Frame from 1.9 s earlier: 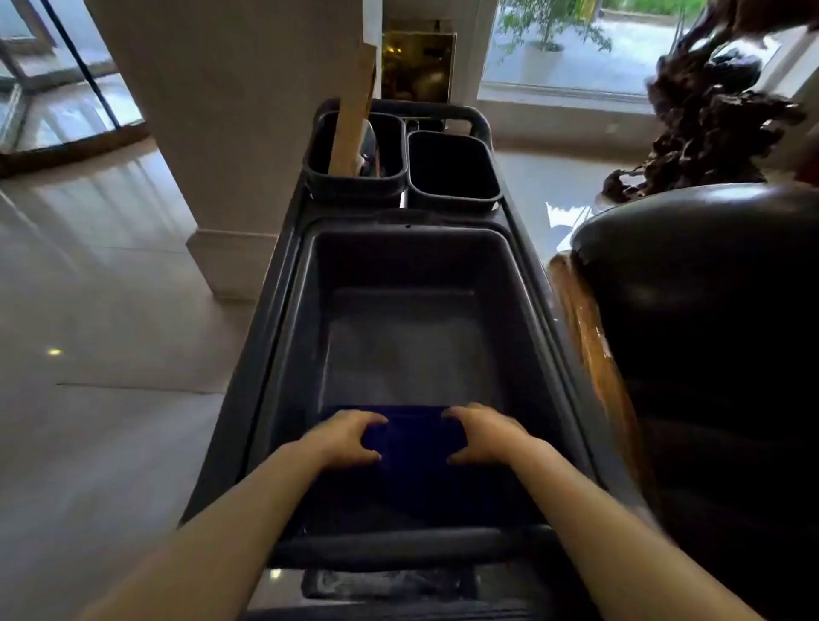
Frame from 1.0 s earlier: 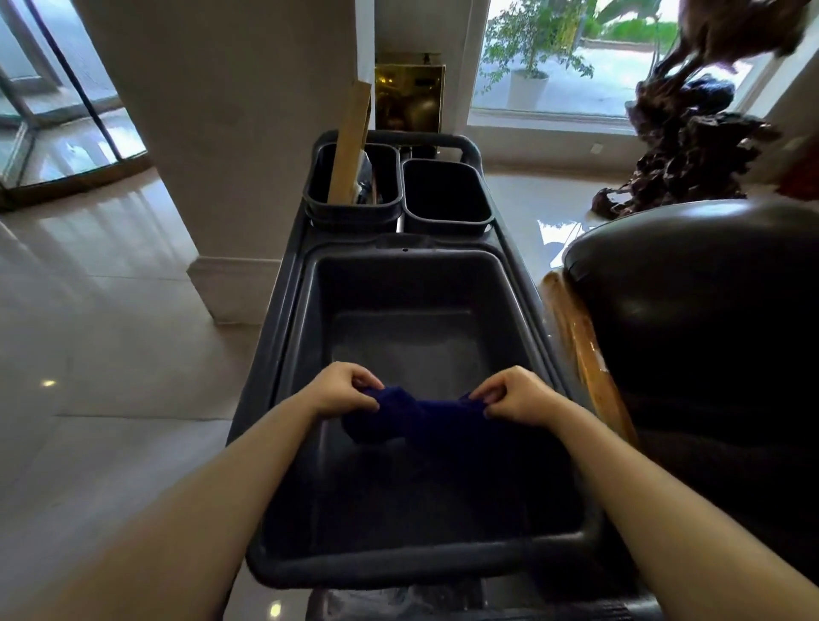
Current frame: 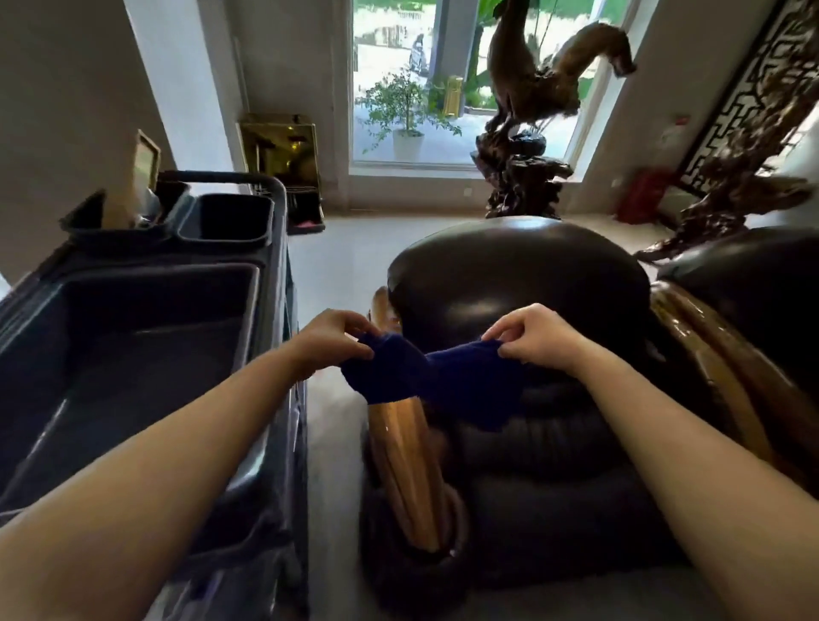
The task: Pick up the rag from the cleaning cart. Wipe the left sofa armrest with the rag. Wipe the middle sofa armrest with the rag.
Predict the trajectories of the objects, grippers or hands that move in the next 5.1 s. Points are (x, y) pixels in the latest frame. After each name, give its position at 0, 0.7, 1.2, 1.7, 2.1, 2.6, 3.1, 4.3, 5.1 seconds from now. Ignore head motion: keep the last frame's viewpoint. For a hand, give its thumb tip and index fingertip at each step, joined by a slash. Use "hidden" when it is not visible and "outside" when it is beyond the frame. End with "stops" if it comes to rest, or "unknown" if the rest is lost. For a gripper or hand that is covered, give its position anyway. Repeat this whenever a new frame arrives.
blue cloth rag: (433, 376) (420, 415) (406, 395) (399, 366) (396, 356) (389, 335) (389, 337) outside outside
left hand: (367, 355)/(382, 343) (387, 409)/(392, 399) (401, 399)/(391, 379) (396, 367)/(384, 353) (393, 372)/(393, 350) (390, 344)/(388, 320) (383, 339)/(387, 326) (774, 289)/(797, 276) outside
right hand: (502, 353)/(483, 345) (451, 402)/(440, 395) (414, 394)/(427, 373) (400, 364)/(412, 344) (402, 366)/(400, 346) (395, 334)/(392, 320) (398, 332)/(392, 329) outside outside

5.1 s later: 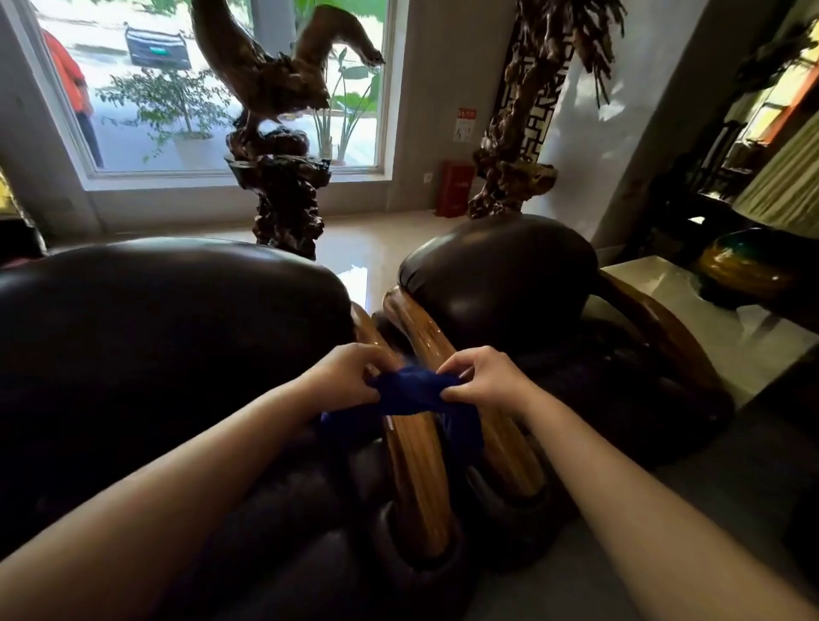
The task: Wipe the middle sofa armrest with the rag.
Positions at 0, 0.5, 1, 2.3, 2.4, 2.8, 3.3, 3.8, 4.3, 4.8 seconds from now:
blue cloth rag: (412, 397) (427, 425) (422, 456) (393, 364) (391, 365) (376, 348) (367, 334) (392, 357) (446, 318) (517, 355)
left hand: (373, 393)/(395, 373) (405, 431)/(413, 417) (400, 445)/(400, 437) (385, 362)/(367, 346) (393, 381)/(382, 360) (376, 358)/(369, 340) (363, 342)/(360, 325) (379, 358)/(386, 350) (434, 319)/(436, 310) (504, 360)/(506, 351)
right hand: (441, 395)/(433, 376) (441, 422)/(433, 412) (430, 447)/(426, 442) (397, 363)/(402, 342) (399, 379)/(397, 354) (381, 355)/(375, 339) (373, 339)/(368, 324) (399, 349)/(388, 344) (459, 312)/(449, 305) (526, 348)/(516, 342)

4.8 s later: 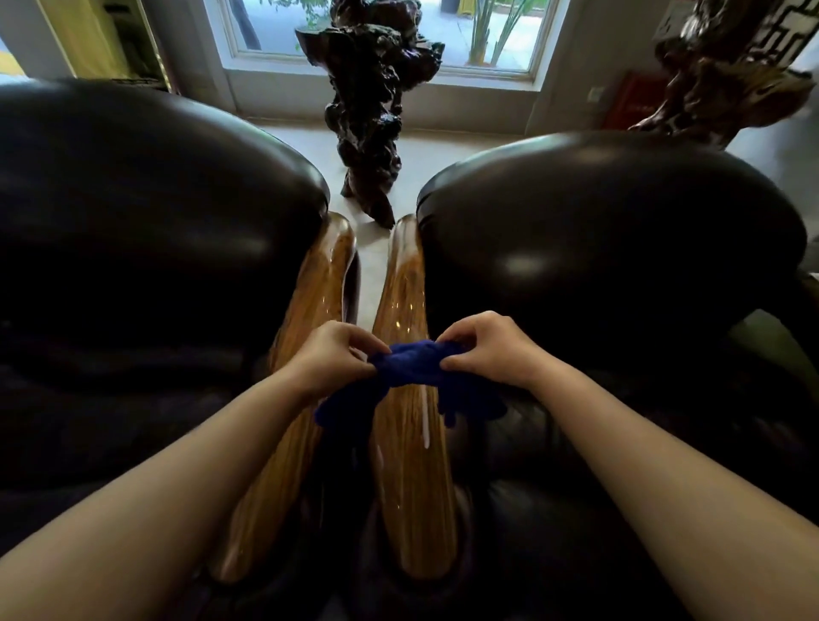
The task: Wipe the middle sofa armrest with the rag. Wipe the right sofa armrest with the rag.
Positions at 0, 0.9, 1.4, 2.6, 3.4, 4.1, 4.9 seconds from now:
blue cloth rag: (412, 369) (418, 500) (410, 383) (408, 284) (424, 287) (770, 222) outside
left hand: (378, 368)/(393, 354) (406, 484)/(387, 452) (399, 367)/(384, 339) (404, 301)/(406, 273) (402, 281)/(411, 274) (688, 186)/(740, 172) outside
right hand: (438, 363)/(430, 345) (430, 472)/(456, 444) (421, 358)/(445, 334) (413, 295)/(418, 272) (439, 285)/(434, 279) outside/(810, 185) outside

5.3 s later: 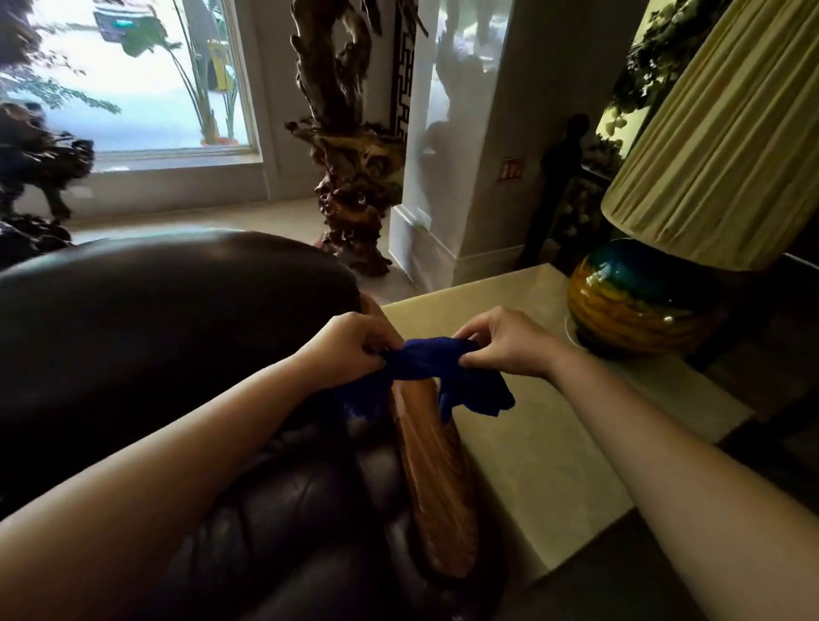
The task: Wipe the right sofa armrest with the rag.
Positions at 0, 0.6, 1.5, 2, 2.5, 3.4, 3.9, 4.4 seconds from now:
blue cloth rag: (427, 365) (440, 411) (428, 436) (413, 395) (412, 386) (392, 346) (391, 340) (405, 352)
left hand: (376, 361)/(400, 347) (413, 426)/(425, 413) (421, 434)/(395, 424) (414, 398)/(396, 377) (410, 387)/(405, 368) (389, 352)/(388, 333) (385, 344)/(384, 326) (391, 345)/(393, 335)
right hand: (460, 362)/(444, 347) (456, 402)/(443, 394) (424, 431)/(443, 404) (417, 392)/(422, 367) (414, 383)/(415, 363) (395, 345)/(391, 331) (396, 340)/(389, 327) (407, 343)/(402, 337)

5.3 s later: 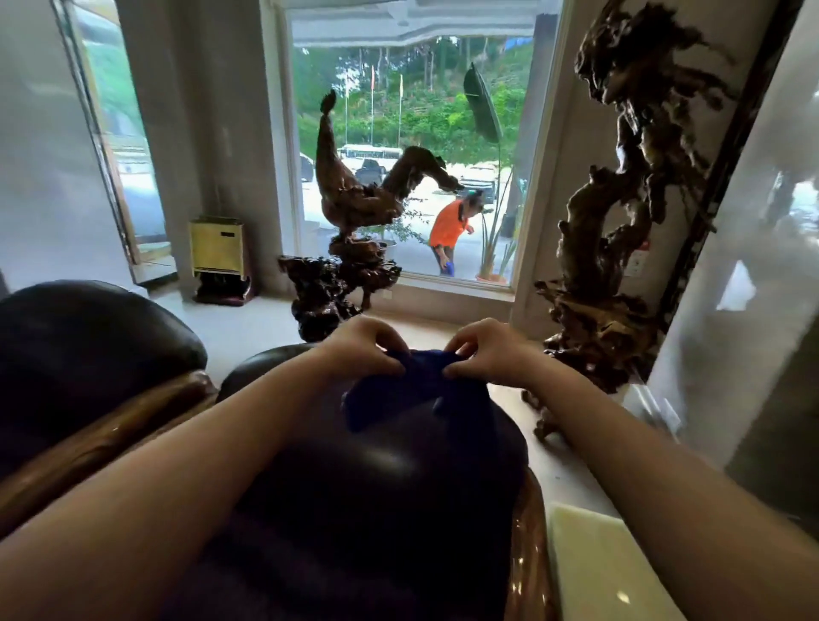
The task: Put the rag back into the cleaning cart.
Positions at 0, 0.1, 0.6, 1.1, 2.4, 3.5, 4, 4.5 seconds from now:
blue cloth rag: (424, 388) (362, 381) outside outside outside outside outside outside
left hand: (399, 373)/(410, 360) (335, 366)/(347, 353) outside outside outside outside outside outside
right hand: (443, 374)/(442, 361) (385, 364)/(385, 350) outside outside outside outside outside outside

